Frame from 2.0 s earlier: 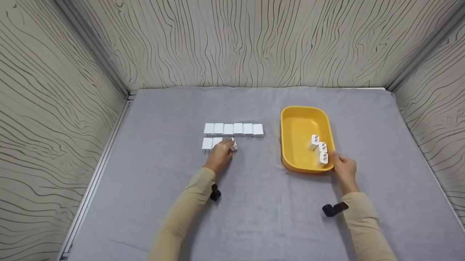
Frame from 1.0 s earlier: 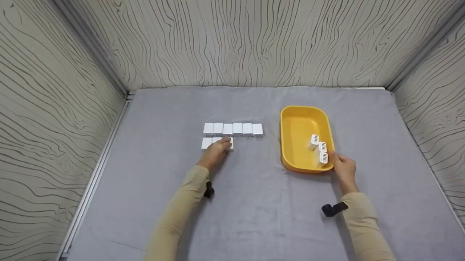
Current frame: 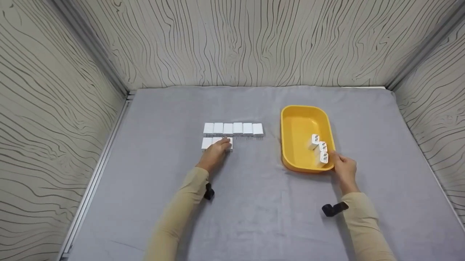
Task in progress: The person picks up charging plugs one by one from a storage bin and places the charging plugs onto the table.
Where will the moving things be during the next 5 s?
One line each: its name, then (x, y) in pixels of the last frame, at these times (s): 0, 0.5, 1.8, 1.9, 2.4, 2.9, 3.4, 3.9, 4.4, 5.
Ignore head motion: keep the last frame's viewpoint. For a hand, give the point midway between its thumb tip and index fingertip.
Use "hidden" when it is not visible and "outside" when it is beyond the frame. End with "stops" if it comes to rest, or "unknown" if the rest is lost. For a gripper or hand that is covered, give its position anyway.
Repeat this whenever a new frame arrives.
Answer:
left hand: (234, 152) (242, 157) (271, 168) (274, 169) (289, 174) (297, 180) (310, 183) (318, 175) (322, 171) (323, 165)

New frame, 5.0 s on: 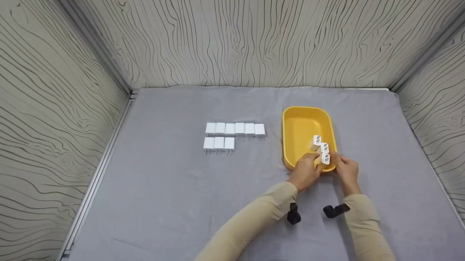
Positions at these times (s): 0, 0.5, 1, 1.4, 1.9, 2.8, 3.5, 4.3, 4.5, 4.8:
white charging plug: (325, 159) (325, 159) (325, 158) (326, 157) (326, 157) (324, 158) (323, 157) (314, 154) stops

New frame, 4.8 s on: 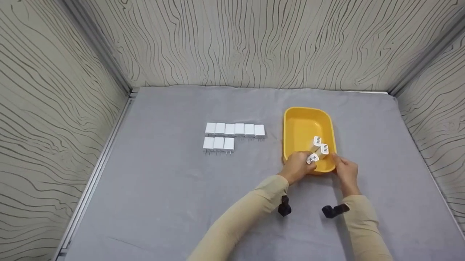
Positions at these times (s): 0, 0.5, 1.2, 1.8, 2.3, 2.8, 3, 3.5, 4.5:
white charging plug: (312, 158) (310, 158) (306, 155) (296, 151) (290, 149) (284, 146) (280, 146) (276, 147) (262, 150)
left hand: (318, 168) (317, 165) (314, 163) (304, 160) (297, 155) (291, 152) (288, 152) (285, 153) (269, 156)

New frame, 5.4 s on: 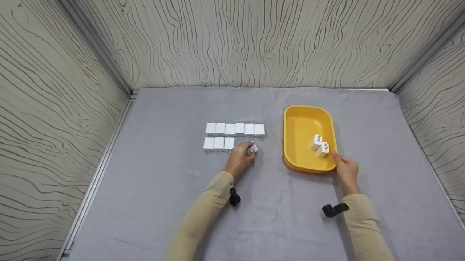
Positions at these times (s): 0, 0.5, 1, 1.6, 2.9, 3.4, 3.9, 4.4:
white charging plug: (252, 149) (250, 146) (246, 145) (243, 144) stops
left hand: (259, 155) (255, 154) (252, 153) (249, 152) (248, 155) (257, 160) (267, 164) (278, 167)

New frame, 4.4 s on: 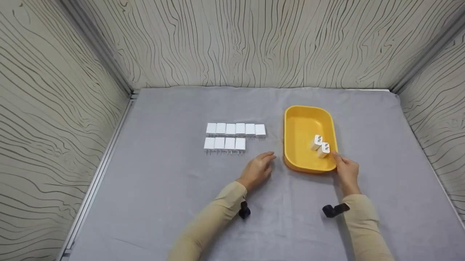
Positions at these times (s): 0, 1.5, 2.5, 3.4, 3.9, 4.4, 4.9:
left hand: (278, 168) (302, 170) (319, 169) (330, 164) (330, 160) stops

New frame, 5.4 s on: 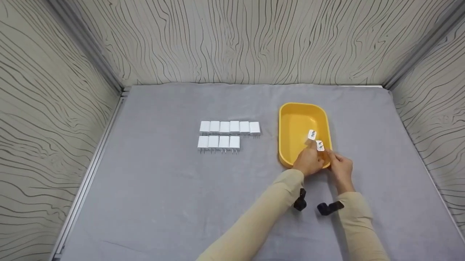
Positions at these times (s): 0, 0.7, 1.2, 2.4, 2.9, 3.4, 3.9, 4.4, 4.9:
white charging plug: (320, 146) (320, 148) (320, 152) hidden (317, 155) (314, 152) (311, 152) (304, 151) (296, 148)

